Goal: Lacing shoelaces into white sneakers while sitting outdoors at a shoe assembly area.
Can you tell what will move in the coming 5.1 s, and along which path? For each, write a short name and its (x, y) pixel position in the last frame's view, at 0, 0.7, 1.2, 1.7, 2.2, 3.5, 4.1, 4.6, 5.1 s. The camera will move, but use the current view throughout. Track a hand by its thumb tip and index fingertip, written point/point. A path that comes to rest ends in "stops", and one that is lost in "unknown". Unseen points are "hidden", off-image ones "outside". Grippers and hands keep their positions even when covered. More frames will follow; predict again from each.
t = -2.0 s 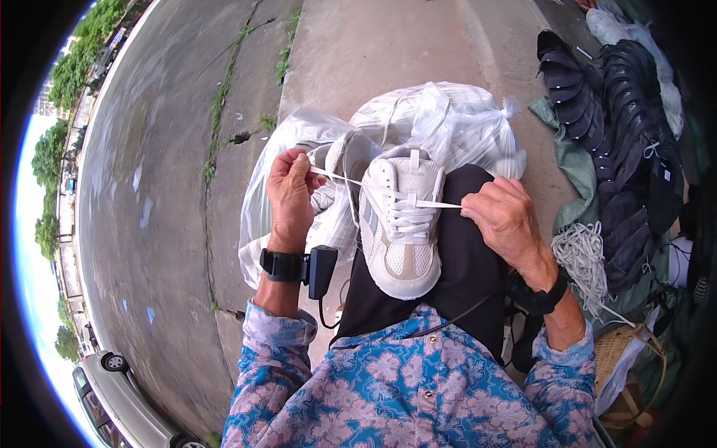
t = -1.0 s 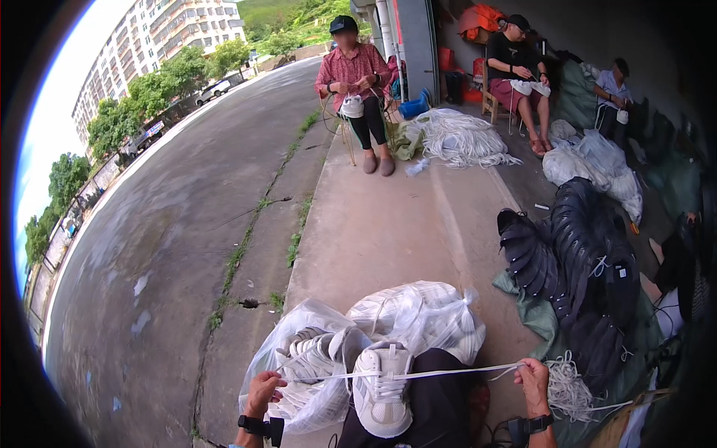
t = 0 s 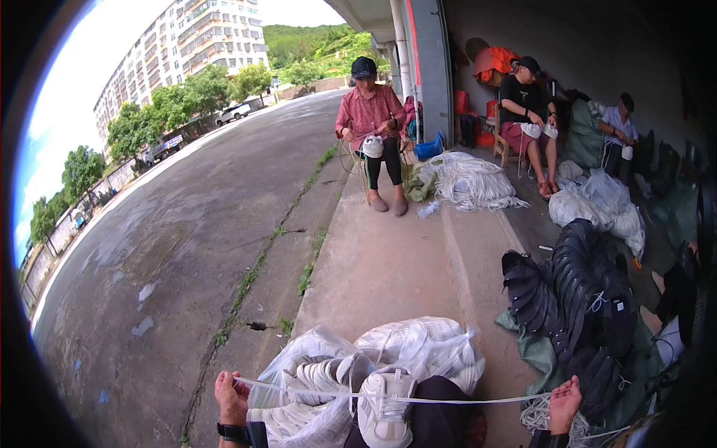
left hand: (225, 371)/(225, 371) (178, 378)/(182, 376) (171, 379)/(172, 375) (192, 379)/(192, 379) (284, 367)/(286, 366) (377, 394)/(371, 393) (372, 391)/(367, 403) (378, 393)/(376, 404) (347, 380)/(354, 386)
right hand: (575, 382)/(576, 377) (568, 396)/(569, 392) (580, 390)/(577, 389) (563, 387)/(559, 386) (428, 387)/(430, 387) (416, 397)/(420, 397) (397, 386)/(389, 384) (389, 392)/(387, 392) (441, 374)/(440, 373)

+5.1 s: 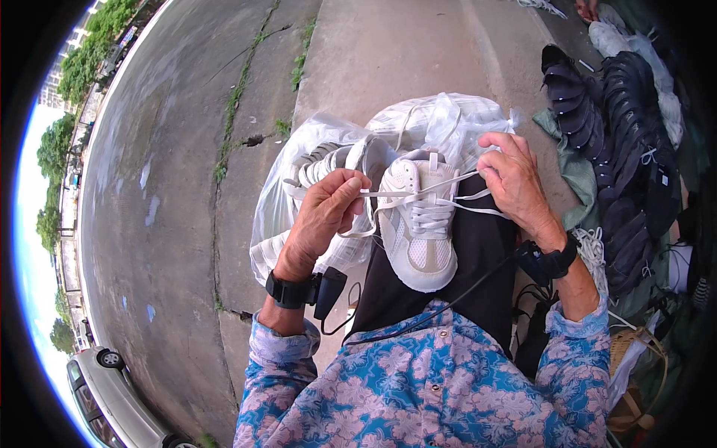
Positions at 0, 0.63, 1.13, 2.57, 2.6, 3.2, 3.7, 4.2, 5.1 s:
white shoelace: (423, 197) (421, 197) (421, 195) (446, 204) (445, 207) (453, 206) (469, 200) (484, 209) (448, 205)
left hand: (357, 177)/(369, 185) (313, 155)/(323, 139) (335, 170)/(357, 156) (442, 191)/(443, 201) stops
right hand: (488, 170)/(486, 167) (493, 189)/(494, 174) (509, 181)/(509, 182) (462, 203)/(464, 199) (462, 205)/(464, 202) (475, 207)/(478, 197) (546, 184)/(535, 181) (666, 247)/(667, 239) (466, 196)/(465, 188)

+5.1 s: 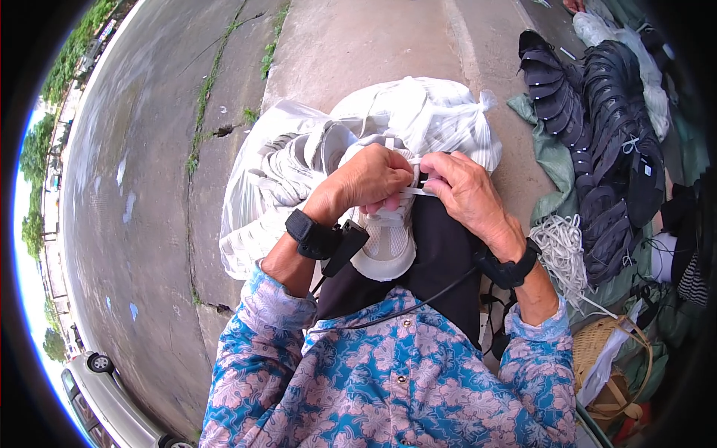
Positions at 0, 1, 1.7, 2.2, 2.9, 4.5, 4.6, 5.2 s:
white shoelace: (410, 192) (413, 191) (418, 189) (418, 183) (401, 189) (416, 192) (419, 190) (432, 181)
left hand: (405, 177)/(409, 188) (405, 182)/(410, 186) (407, 184)/(407, 192) (408, 178)/(403, 188) (397, 173)/(396, 175) (397, 188)/(395, 179) (403, 193)/(401, 186) (408, 193)/(412, 191)
right hand: (429, 182)/(428, 174) (424, 183)/(419, 172) (424, 183)/(424, 172) (418, 175)/(419, 168) (410, 183)/(413, 176) (420, 170)/(420, 167) (441, 163)/(441, 161) (591, 126)/(587, 124)

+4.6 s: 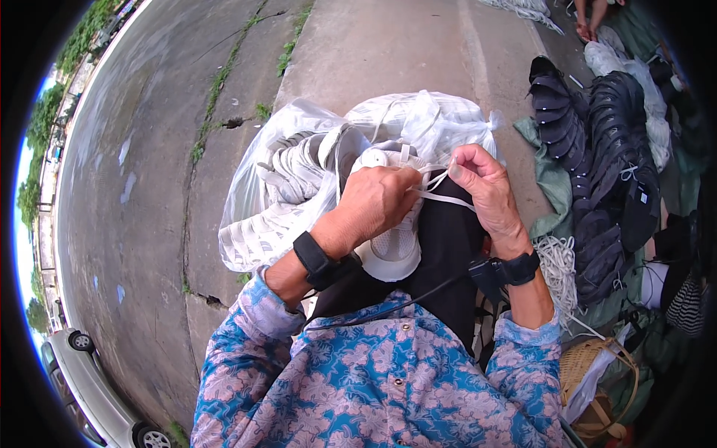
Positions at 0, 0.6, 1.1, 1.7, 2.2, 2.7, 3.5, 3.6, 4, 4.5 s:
white shoelace: (427, 192) (440, 184) (449, 186) (407, 179) (447, 198) (401, 181) (396, 179) stops
left hand: (411, 193)/(410, 187) (416, 194)/(419, 193) (423, 183)/(422, 182) (419, 143)/(413, 147) (437, 199)/(434, 189) (327, 100)/(340, 107) (161, 148)/(172, 141) (150, 160)/(159, 153) (155, 156)/(165, 153) (284, 138)/(295, 144)
right hand: (450, 168)/(451, 166) (591, 146)/(588, 144) (677, 205)/(676, 203) (439, 181)/(440, 171) (478, 190)/(479, 196) (529, 203)/(525, 205) (585, 216)/(581, 210) (587, 211)/(583, 205) (462, 175)/(459, 156) (434, 185)/(440, 188)

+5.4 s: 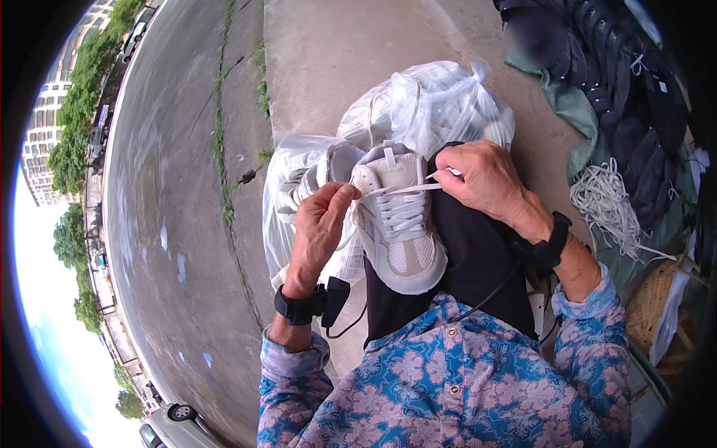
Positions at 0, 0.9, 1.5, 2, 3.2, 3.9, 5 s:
white shoelace: (398, 192) (397, 187) (405, 198) (410, 203) (397, 197) (396, 187) (402, 184)
left hand: (349, 187)/(361, 197) (369, 188)/(365, 196) (375, 190)/(379, 201) (382, 189)/(386, 193) (303, 183)/(306, 167) (314, 191)/(304, 159) (364, 185)/(362, 183)
right hand: (442, 170)/(447, 170) (433, 172)/(439, 172) (402, 178)/(391, 176) (396, 182)/(392, 179) (429, 175)/(426, 165) (436, 154)/(438, 150) (503, 129)/(506, 128)

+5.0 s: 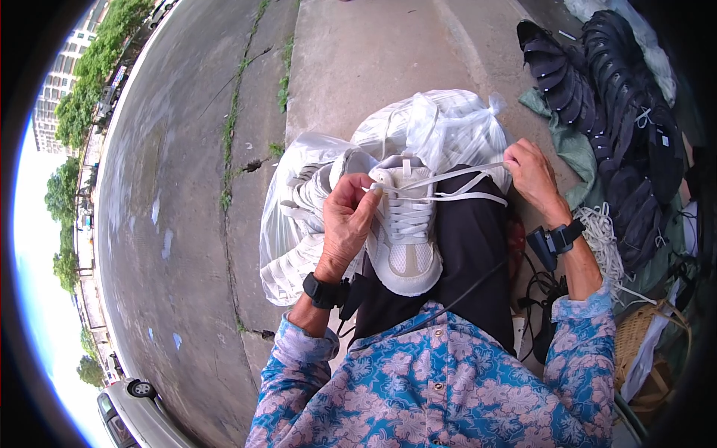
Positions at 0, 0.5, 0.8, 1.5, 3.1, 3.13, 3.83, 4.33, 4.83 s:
white shoelace: (410, 196) (410, 196) (438, 198) (438, 193) (447, 185) (443, 185) (414, 199) stops
left hand: (378, 189)/(375, 187) (360, 194)/(357, 175) (427, 183)/(425, 184) (420, 188)/(412, 190) (425, 189)/(425, 189) (415, 189)/(416, 186) (389, 207)/(391, 195) (388, 201)/(386, 188) (391, 192)/(393, 180)
right hand: (508, 161)/(511, 161) (494, 159)/(494, 156) (452, 192)/(455, 188) (449, 192)/(450, 183) (620, 115)/(613, 119) (606, 121)/(601, 121) (447, 206)/(448, 196) (446, 199)/(452, 188) (440, 189)/(433, 179)

